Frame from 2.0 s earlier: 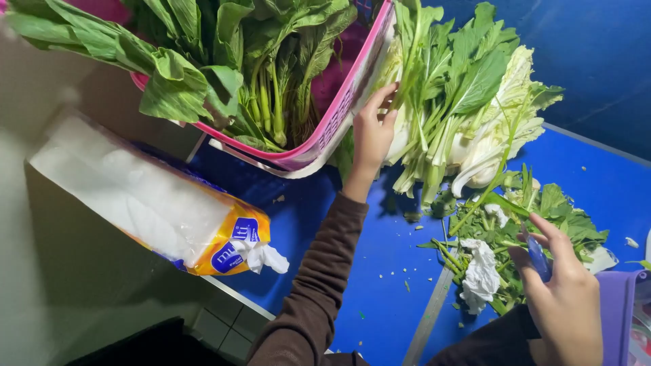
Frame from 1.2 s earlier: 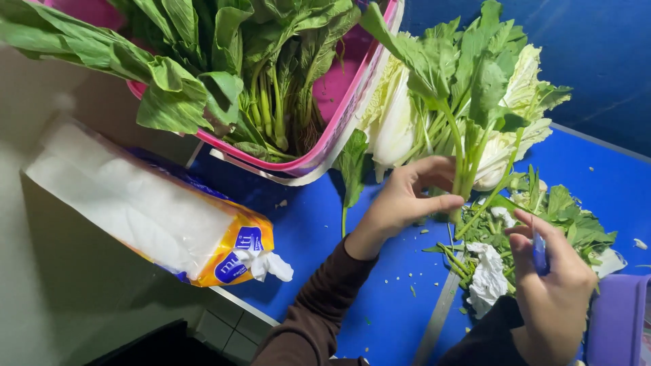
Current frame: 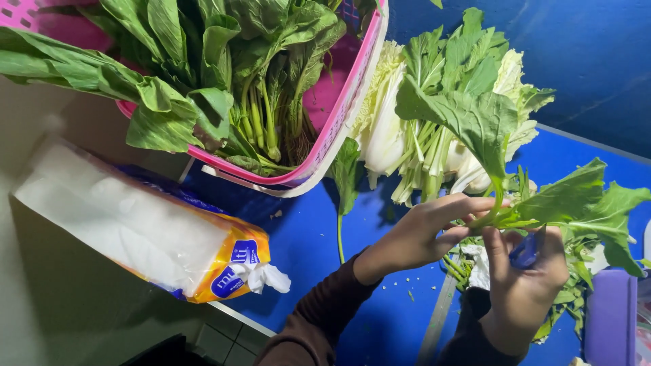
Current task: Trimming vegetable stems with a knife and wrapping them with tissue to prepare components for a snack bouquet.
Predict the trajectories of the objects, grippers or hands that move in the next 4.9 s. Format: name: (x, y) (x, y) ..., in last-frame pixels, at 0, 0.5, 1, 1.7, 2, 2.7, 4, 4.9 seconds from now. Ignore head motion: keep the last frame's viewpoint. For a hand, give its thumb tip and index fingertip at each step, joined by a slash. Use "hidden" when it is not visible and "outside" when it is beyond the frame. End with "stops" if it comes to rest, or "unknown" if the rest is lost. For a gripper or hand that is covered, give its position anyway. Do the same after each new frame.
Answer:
blue utility knife: (525, 250) (514, 256) (514, 254) (515, 247) (536, 268) (625, 323) (526, 266) (505, 247)
choy sum stalk with several leaves: (514, 188) (489, 196) (486, 214) (473, 182) (483, 148) (428, 77) stops
single broad green leaf with long stem: (344, 185) (344, 185) (344, 185) (344, 185) (344, 185) (344, 185) (484, 203) (483, 194)
left hand: (465, 231)/(495, 205) (473, 218)/(472, 227) (455, 228)/(494, 194) (479, 229)/(489, 210) (472, 192)/(483, 200) (417, 137)/(407, 99) (451, 250)/(429, 247) (437, 217)/(437, 149)
right hand: (489, 226)/(517, 230) (481, 232)/(501, 276) (496, 227)/(501, 245) (476, 230)/(500, 209) (502, 251)/(510, 226) (599, 283)/(604, 265) (489, 264)/(526, 218) (488, 227)/(507, 203)

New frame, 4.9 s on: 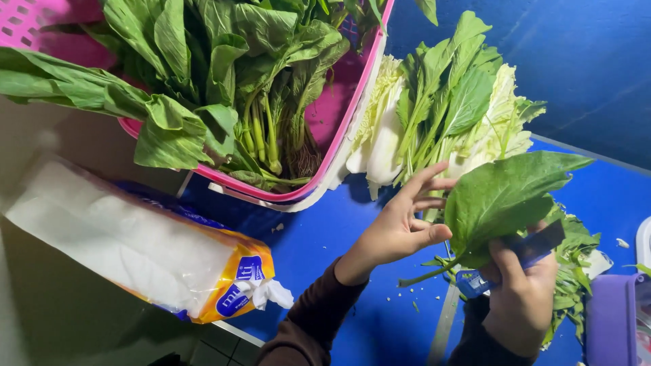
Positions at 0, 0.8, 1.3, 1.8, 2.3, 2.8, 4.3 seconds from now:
blue utility knife: (514, 258) (481, 241) (487, 240) (484, 254) (472, 253) (474, 256) (481, 243)
single broad green leaf with long stem: (493, 208) (431, 216) (422, 216) (419, 222) (419, 226) (419, 232) (406, 245)
left hand: (449, 231)/(444, 164) (432, 206)/(430, 188) (432, 199)/(429, 191) (430, 209)/(431, 207) (432, 214)/(435, 209) (434, 218)/(442, 207) (424, 227)/(423, 214)
right hand: (496, 239)/(513, 215) (460, 229)/(465, 192) (500, 221)/(500, 177) (492, 220)/(459, 188) (475, 217)/(448, 192) (474, 226)/(462, 193) (485, 231)/(481, 198)

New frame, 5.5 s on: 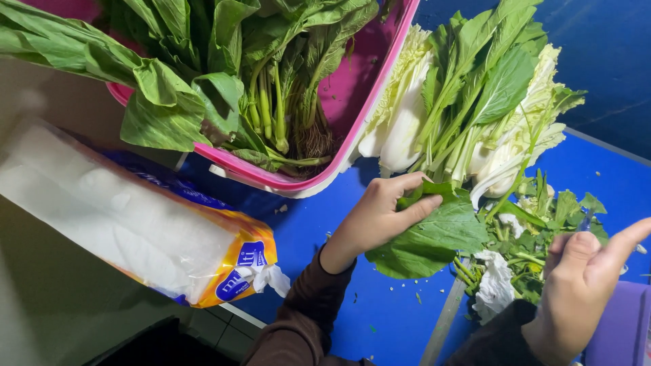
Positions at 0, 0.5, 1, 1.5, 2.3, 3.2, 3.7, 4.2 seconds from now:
blue utility knife: hidden (511, 266) (578, 255) (540, 294) (573, 264) (516, 300) (489, 330) (443, 284)
single broad green leaf with long stem: (427, 236) (466, 213) (552, 228) (571, 234) (446, 127) (474, 163) (421, 177) (412, 180)
crumpled white tissue: (494, 286) (494, 286) (494, 286) (494, 286) (494, 286) (495, 287) (444, 333) (435, 261)
left hand: (437, 202)/(428, 176) (451, 195)/(437, 186) (502, 256)/(480, 232) (502, 283)/(512, 268) (478, 204)/(463, 202) (461, 253)/(448, 241) (430, 242)/(422, 237) (424, 241)/(424, 232)
right hand: (587, 230)/outside (474, 259)/(536, 201) (549, 246)/(573, 227) (604, 230)/(578, 203) (609, 268)/(600, 213) (494, 291)/(517, 285) (462, 309)/(461, 312) (425, 261)/(427, 258)

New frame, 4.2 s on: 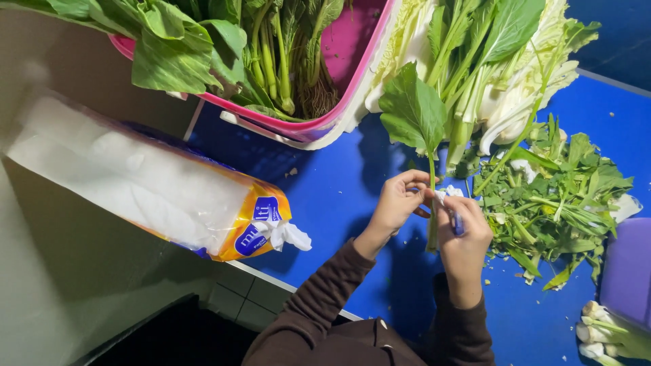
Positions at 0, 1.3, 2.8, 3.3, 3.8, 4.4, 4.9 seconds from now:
blue utility knife: (457, 223) (433, 244) (446, 233) (443, 234) (462, 225) (460, 218) (464, 224)
single broad green leaf with long stem: (420, 127) (406, 122) (406, 110) (392, 108) (391, 108) (391, 115) (385, 112)
crumpled white tissue: (448, 198) (425, 230) (428, 219) (429, 222) (432, 216) (425, 219) (429, 224)
left hand: (435, 187)/(435, 179) (425, 181)/(423, 171) (438, 198)/(433, 192) (434, 190)/(430, 184) (437, 192)/(432, 184) (439, 196)/(436, 187) (433, 187)/(430, 178)
right hand: (438, 203)/(439, 199) (430, 237)/(425, 224) (431, 215)/(436, 207) (432, 216)/(434, 213) (443, 202)/(447, 202) (435, 206)/(442, 205) (443, 211)/(448, 212)

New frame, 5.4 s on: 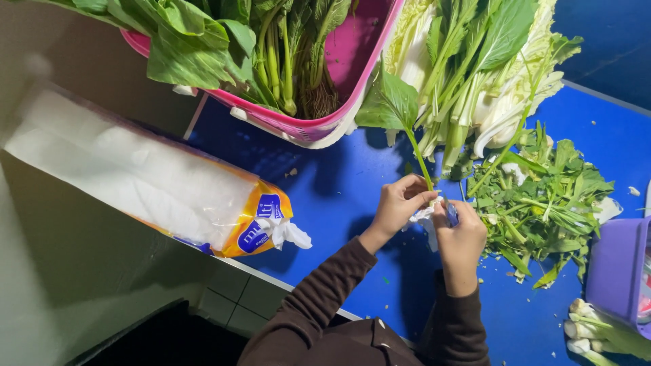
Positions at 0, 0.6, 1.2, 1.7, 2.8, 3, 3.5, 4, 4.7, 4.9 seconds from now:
blue utility knife: (452, 213) (448, 211) (438, 216) (442, 212) (440, 214) (442, 218) (458, 213) (443, 216) (450, 210) (451, 212)
single broad green leaf with long stem: (398, 116) (392, 117) (382, 117) (381, 115) (381, 118) (378, 118) (378, 118) (380, 118) (377, 127) (374, 129)
crumpled white tissue: (426, 217) (426, 210) (413, 209) (413, 210) (420, 205) (417, 208) (424, 211) (428, 214) (426, 220) (428, 219)
right hand: (438, 204)/(442, 205) (432, 200)/(436, 202) (423, 204)/(429, 205) (424, 199)/(429, 199) (423, 198)/(428, 200) (426, 202)/(430, 204) (433, 203)/(444, 198) (429, 197)/(436, 190) (433, 192)/(439, 197) (437, 193)/(441, 198)

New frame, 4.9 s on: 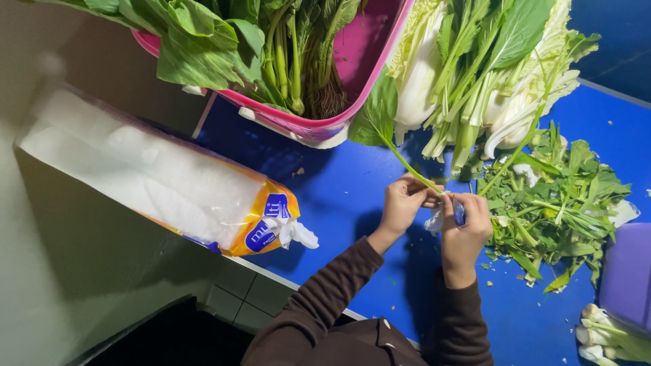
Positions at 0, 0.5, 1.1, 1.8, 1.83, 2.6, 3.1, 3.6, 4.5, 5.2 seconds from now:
blue utility knife: (459, 212) (464, 211) (456, 206) (457, 205) (455, 204) (434, 210) (447, 214) (452, 218) (453, 209) (455, 216)
single broad green leaf with long stem: (381, 127) (381, 128) (390, 130) (391, 136) (391, 136) (386, 139) (380, 140) (379, 143) (378, 151) (372, 150)
left hand: (438, 187)/(435, 185) (434, 186)/(432, 186) (429, 182)/(437, 187) (429, 184)/(438, 188) (429, 184)/(438, 187) (429, 180)/(437, 183) (427, 180)/(433, 183) (424, 178)/(431, 181) (422, 179)/(431, 184) (418, 174)/(425, 177)
right hand: (445, 193)/(449, 198) (444, 191)/(448, 196) (439, 189)/(444, 196) (442, 194)/(450, 194) (441, 193)/(448, 193) (438, 200)/(433, 193) (447, 203)/(441, 198) (450, 210)/(448, 204) (447, 202)/(448, 193) (441, 199)/(443, 199)

